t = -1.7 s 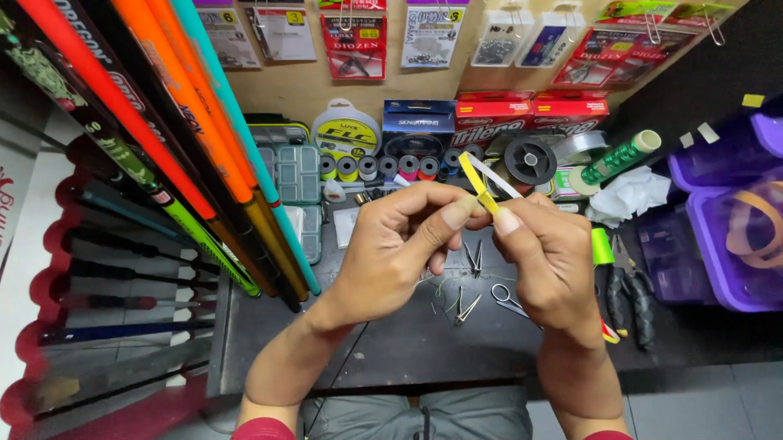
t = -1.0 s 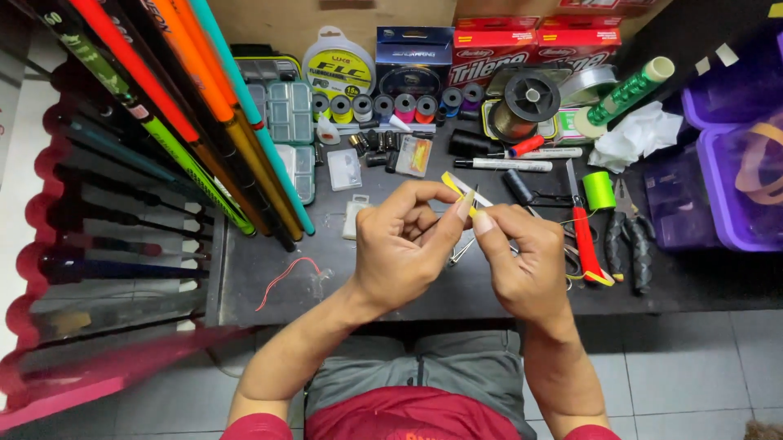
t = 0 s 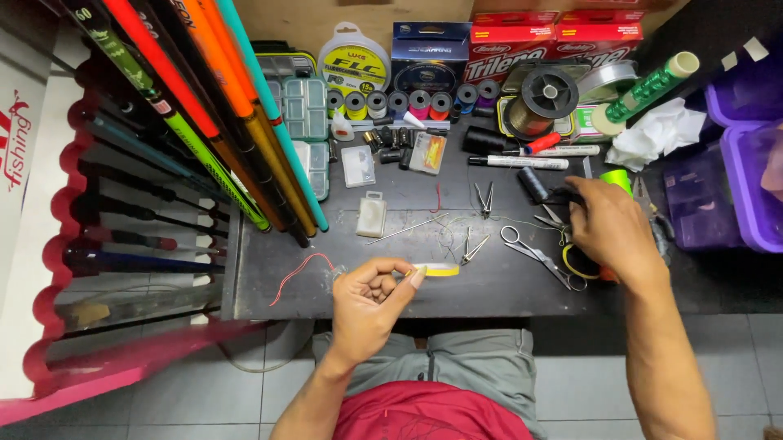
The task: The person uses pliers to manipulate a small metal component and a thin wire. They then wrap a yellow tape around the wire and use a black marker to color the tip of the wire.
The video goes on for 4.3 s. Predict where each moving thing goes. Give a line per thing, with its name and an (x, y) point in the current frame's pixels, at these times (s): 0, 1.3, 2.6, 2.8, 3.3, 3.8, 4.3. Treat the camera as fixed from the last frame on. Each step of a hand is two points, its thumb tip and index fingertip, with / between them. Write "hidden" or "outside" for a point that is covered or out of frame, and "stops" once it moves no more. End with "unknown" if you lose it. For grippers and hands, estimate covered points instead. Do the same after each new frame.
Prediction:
yellow tape ring: (437, 270) (506, 368) (495, 424) (488, 425) (475, 424) stops
black thread snips: (560, 196) (452, 259) (350, 314) (349, 313) (347, 307) (351, 303) (353, 302)
left hand: (419, 277)/(414, 276) (489, 361)/(481, 356) (488, 424)/(487, 412) (478, 423)/(478, 412) (468, 427)/(471, 413) (463, 422)/(464, 408) (470, 409)/(473, 395)
right hand: (576, 209)/(570, 179) (458, 252)/(445, 275) (362, 307)/(346, 352) (364, 303)/(341, 348) (364, 298)/(345, 342) (365, 289)/(341, 337) (365, 288)/(341, 335)

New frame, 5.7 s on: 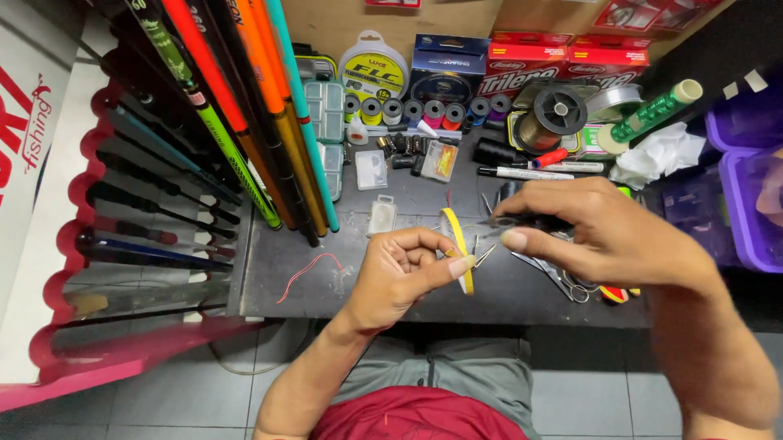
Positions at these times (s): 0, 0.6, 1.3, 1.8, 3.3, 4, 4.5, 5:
yellow tape ring: (459, 249) (469, 253) (443, 257) (520, 201) (531, 206) stops
thin black wire: hidden (451, 259) (424, 245) (416, 244) (449, 256) (459, 265) (454, 269) (432, 260)
black thread snips: (520, 222) (482, 239) (513, 232) (523, 235) (468, 231) stops
left hand: (464, 265)/(455, 260) (467, 266)/(462, 258) (455, 253)/(446, 253) (437, 239)/(421, 193) (451, 264)/(460, 254) (464, 278)/(470, 268) (443, 295)/(454, 293) (422, 287)/(434, 284)
right hand: (510, 242)/(496, 221) (465, 255)/(522, 246) (484, 258)/(469, 226) (501, 231)/(504, 230) (473, 252)/(462, 243) (484, 254)/(470, 251) (474, 257)/(476, 235) unknown

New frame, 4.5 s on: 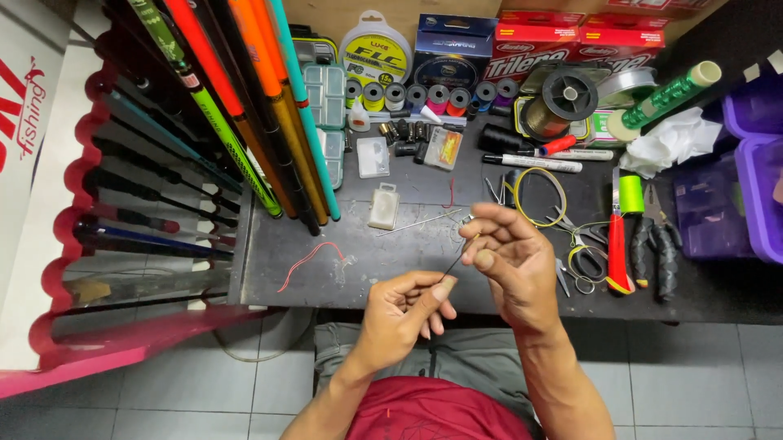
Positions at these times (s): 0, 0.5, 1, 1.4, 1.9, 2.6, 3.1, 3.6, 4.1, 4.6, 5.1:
thin black wire: (456, 260) (434, 251) (438, 257) (419, 250) (411, 241) (407, 244) (408, 246) (406, 244) (409, 239) (434, 219) (458, 150)
black thread snips: (469, 220) (469, 220) (469, 220) (488, 239) (509, 232) (508, 238) (515, 243) stops
left hand: (445, 287)/(456, 285) (423, 278)/(436, 276) (426, 282)/(435, 285) (410, 273)/(423, 278) (398, 268)/(410, 260) (393, 272)/(402, 262) (396, 273)/(405, 264) (393, 273)/(404, 267) (398, 267)/(406, 257) (420, 251)/(426, 240) (446, 183)/(448, 164)

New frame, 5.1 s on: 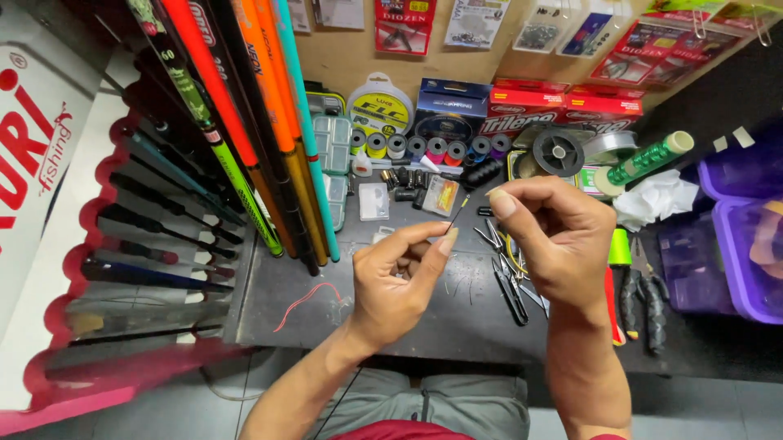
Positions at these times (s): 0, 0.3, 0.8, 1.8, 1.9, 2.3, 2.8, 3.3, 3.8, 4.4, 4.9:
thin black wire: (458, 213) (460, 174) (496, 137) (497, 147) (497, 146) (501, 147) (503, 145) (504, 144) (505, 142) (506, 158) (515, 163)
left hand: (446, 242)/(449, 225) (454, 198)/(461, 182) (487, 158)/(490, 143) (490, 164)/(479, 132) (490, 165)/(483, 136) (490, 164)/(489, 139) (492, 162)/(491, 138) (492, 162)/(492, 138) (492, 163)/(499, 136) (486, 170)/(507, 155) (496, 172)/(519, 164)
right hand: (495, 197)/(495, 197) (498, 171)/(500, 169) (517, 150)/(522, 157) (512, 156)/(516, 164) (513, 156)/(516, 165) (514, 155)/(518, 163) (515, 156)/(519, 163) (516, 157)/(520, 164) (520, 165)/(542, 126) (527, 166)/(512, 149) (526, 167)/(521, 155)

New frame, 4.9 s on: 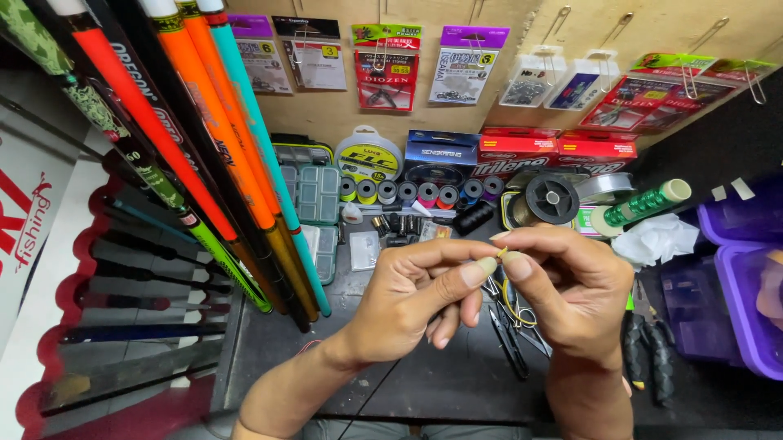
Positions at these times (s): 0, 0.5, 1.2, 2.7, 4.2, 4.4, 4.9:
thin black wire: (499, 254) (491, 257) (480, 251) (469, 248) (478, 234) (478, 233) (472, 231)
left hand: (478, 271)/(503, 258) (481, 280)/(491, 258) (466, 255)/(473, 251) (454, 255)/(458, 250) (471, 262)/(474, 237) (464, 252)/(470, 233) (460, 260)/(467, 234)
right hand: (512, 257)/(506, 241) (497, 255)/(498, 244) (497, 259)/(498, 269) (477, 260)/(473, 259) (485, 241)/(482, 241) (485, 240)/(482, 240) (504, 248)/(492, 247)

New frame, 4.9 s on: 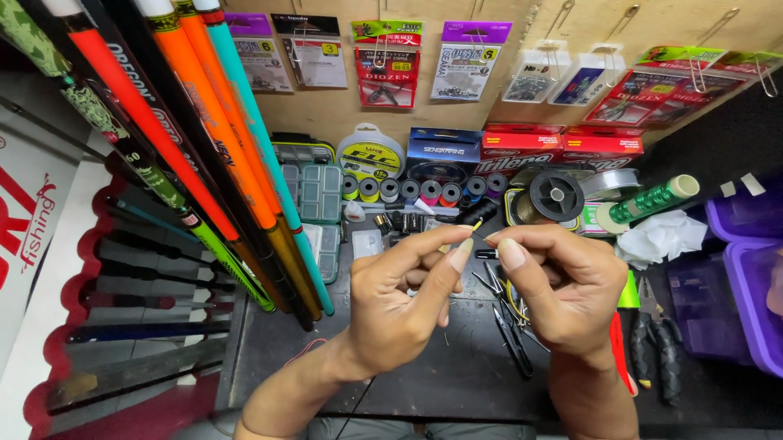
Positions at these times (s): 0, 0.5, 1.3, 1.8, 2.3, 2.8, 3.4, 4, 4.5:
left hand: (462, 260)/(468, 233) (467, 264)/(478, 237) (469, 261)/(476, 233) (460, 256)/(466, 226) (462, 258)/(472, 230) (463, 257)/(474, 231) (460, 256)/(478, 233) (461, 252)/(485, 242) (458, 252)/(483, 245)
right hand: (506, 247)/(494, 246) (515, 244)/(509, 241) (507, 262)/(508, 277) (499, 263)/(498, 272) (504, 262)/(503, 273) (513, 255)/(506, 261) (512, 249)/(513, 264) (513, 248)/(513, 263) (519, 247)/(519, 261)

